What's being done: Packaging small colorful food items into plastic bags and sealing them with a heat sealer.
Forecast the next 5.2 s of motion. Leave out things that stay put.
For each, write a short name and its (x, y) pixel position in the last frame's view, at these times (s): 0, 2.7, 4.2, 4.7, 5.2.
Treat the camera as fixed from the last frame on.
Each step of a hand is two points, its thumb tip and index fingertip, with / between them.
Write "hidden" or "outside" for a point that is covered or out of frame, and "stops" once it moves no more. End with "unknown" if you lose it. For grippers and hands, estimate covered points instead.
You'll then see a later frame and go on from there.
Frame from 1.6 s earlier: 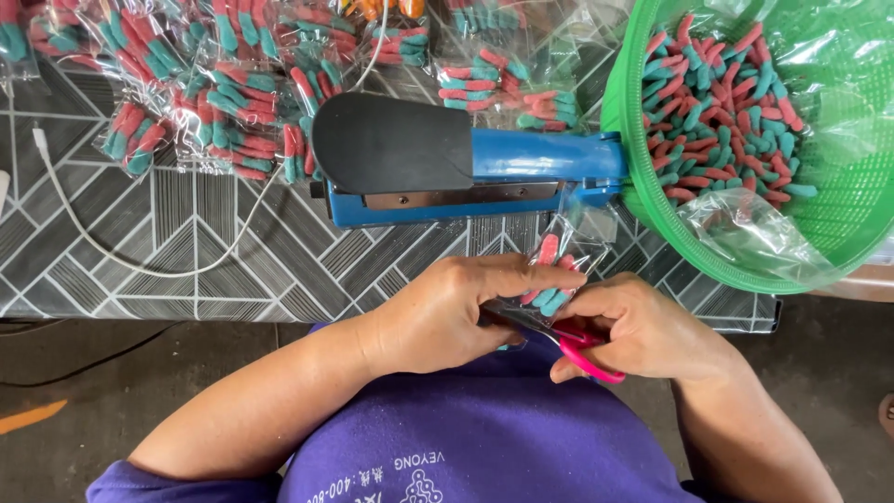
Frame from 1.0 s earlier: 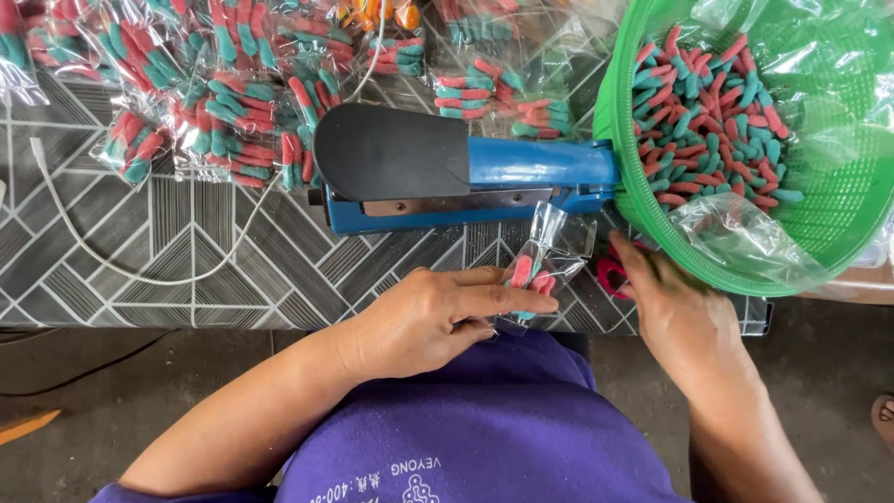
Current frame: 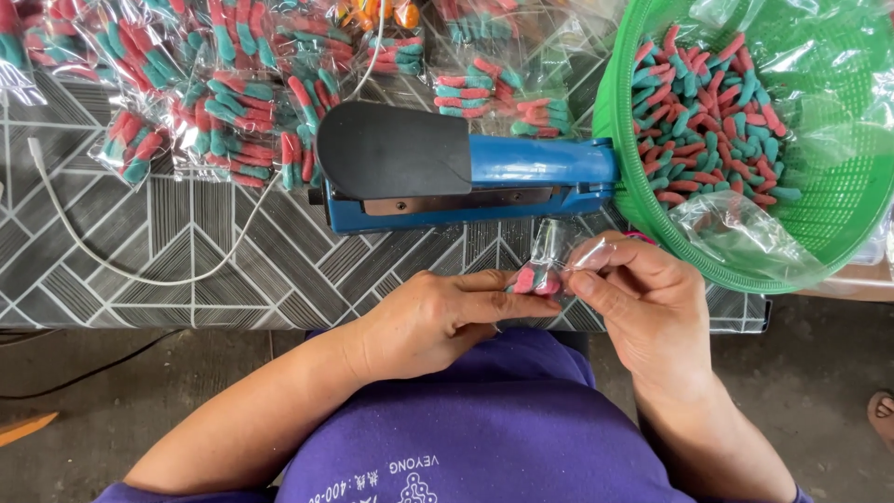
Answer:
left hand: (491, 322)/(552, 306) (168, 280)/(196, 273) (577, 402)/(599, 376) (451, 309)/(450, 309) (431, 276)/(415, 300)
right hand: (574, 284)/(585, 267) (884, 260)/outside unknown

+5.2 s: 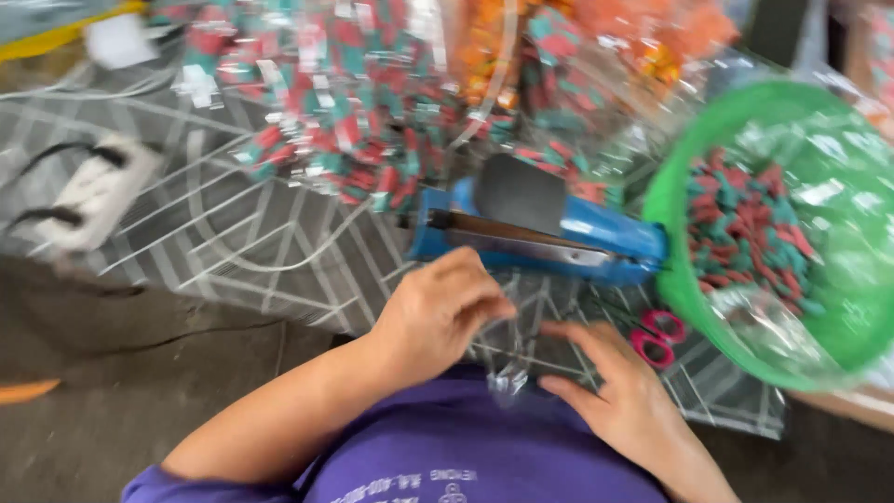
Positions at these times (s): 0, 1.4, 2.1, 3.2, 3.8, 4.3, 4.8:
small clear plastic bag: (511, 361) (554, 335) (562, 345) (560, 345) (566, 346) (555, 342) (563, 355)
small bunch of pink and teal gummies: hidden hidden hidden (753, 208) (757, 270) (763, 259) (772, 253)
left hand: (506, 299)/(487, 317) (556, 315)/(570, 313) (563, 330)/(576, 325) (559, 329)/(573, 324) (563, 330)/(579, 324) (555, 322)/(565, 316) (587, 318)/(596, 316)
right hand: (544, 385)/(545, 336) (776, 290)/(776, 251) (720, 260)/(736, 263) (761, 205)/(753, 199) (737, 283)/(725, 263) (766, 264)/(762, 253) (805, 259)/(798, 242)

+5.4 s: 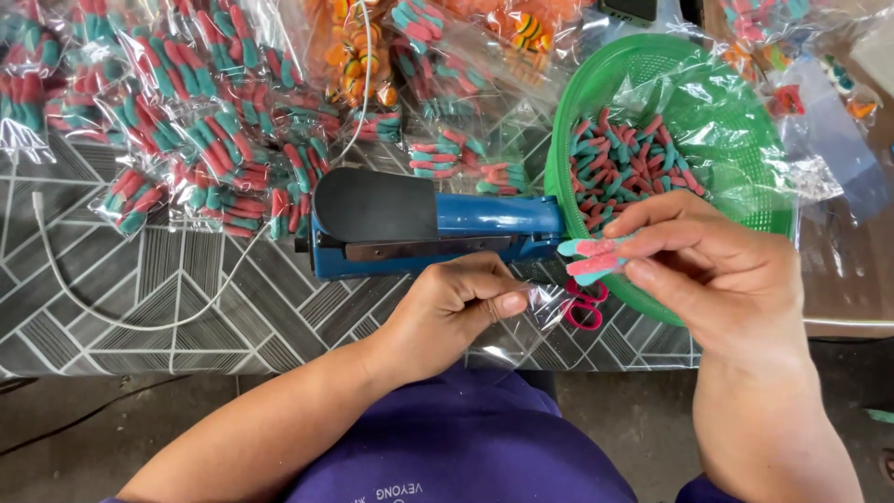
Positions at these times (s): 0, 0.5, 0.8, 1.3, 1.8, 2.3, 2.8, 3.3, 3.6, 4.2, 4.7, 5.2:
small clear plastic bag: (520, 328) (511, 335) (515, 337) (481, 341) (482, 344) (476, 339) (459, 344) (466, 344) (466, 348) (460, 354) (452, 353) (452, 339)
small bunch of pink and teal gummies: (592, 258) (566, 286) (571, 284) (561, 275) (549, 282) (545, 283) (543, 283) (533, 290) (525, 291) (523, 287) (508, 277) (485, 280)
left hand: (521, 299)/(533, 306) (523, 302)/(543, 299) (529, 301)/(549, 283) (508, 293)/(514, 308) (514, 306)/(544, 286) (513, 304)/(530, 277) (523, 314)/(518, 240) (518, 299)/(509, 245) (528, 317)/(524, 277) (527, 310)/(519, 291) (523, 302)/(523, 249) (495, 299)/(491, 241)
right hand: (626, 265)/(626, 247) (600, 296)/(591, 275) (599, 287)/(595, 266) (591, 278)/(579, 254) (580, 281)/(564, 258) (556, 295)/(546, 274) (547, 298)/(539, 274) (541, 302)/(528, 290) (542, 300)/(517, 288) (541, 291)/(525, 270) (525, 278)/(511, 264) (500, 293)/(478, 261)

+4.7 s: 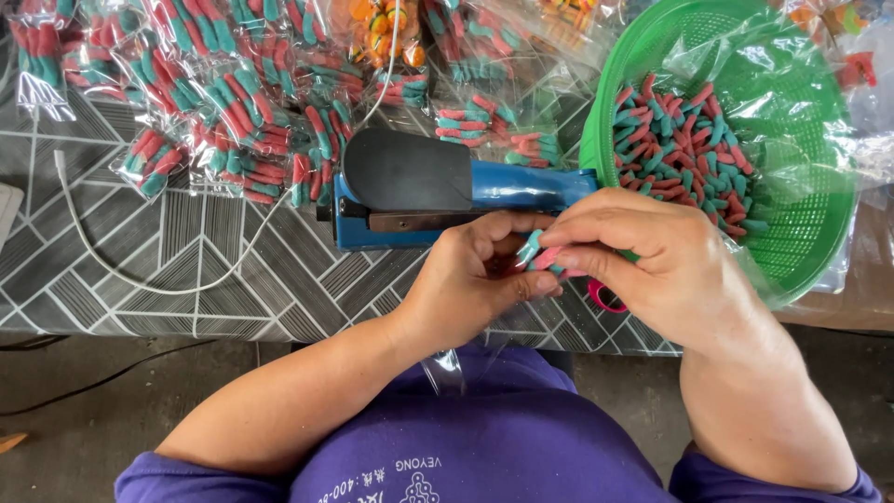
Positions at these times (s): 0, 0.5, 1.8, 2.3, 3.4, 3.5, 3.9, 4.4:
small clear plastic bag: (478, 333) (478, 318) (448, 342) (439, 357) (457, 340) (468, 326) (478, 324) (501, 318)
small bunch of pink and teal gummies: (542, 256) (515, 258) (479, 284) (458, 299) (469, 309) (478, 304) (483, 312) (482, 325)
left hand: (556, 283)/(557, 227) (523, 279)/(523, 217) (495, 313)/(499, 272) (501, 316)/(496, 246) (488, 329)/(482, 313) (479, 334)/(483, 310) (480, 334)/(496, 295) (462, 332)/(481, 301)
right hand: (560, 258)/(546, 242) (531, 272)/(509, 238) (500, 284)/(484, 273) (467, 301)/(466, 298) (493, 293)/(479, 297) (497, 290)/(480, 294) (507, 313)/(488, 304) (551, 359)/(535, 345)

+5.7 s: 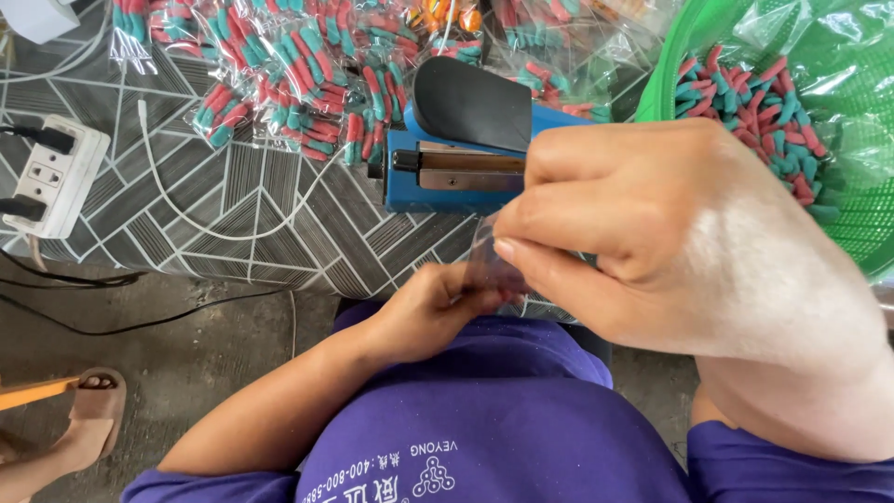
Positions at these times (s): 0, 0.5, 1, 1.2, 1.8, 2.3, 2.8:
small clear plastic bag: (496, 265) (452, 220) (495, 204) (494, 197) (503, 194) stops
small bunch of pink and teal gummies: (506, 289) (500, 243) (495, 208) (494, 202) (504, 200) stops
blue heat sealer with black-tipped lever: (513, 141) (513, 141) (513, 141) (513, 141) (500, 148) (501, 156) (499, 156)
left hand: (504, 296)/(528, 285) (463, 271)/(472, 255) (510, 224)/(499, 241) (509, 216)/(499, 239) (513, 216)/(508, 232) (513, 216)/(512, 233) (517, 222)/(520, 229)
right hand: (503, 225)/(509, 250) (469, 286)/(430, 268) (480, 268)/(483, 158) (472, 255)/(478, 158) (490, 72)/outside (462, 87)/(478, 21) (458, 90)/(470, 36)

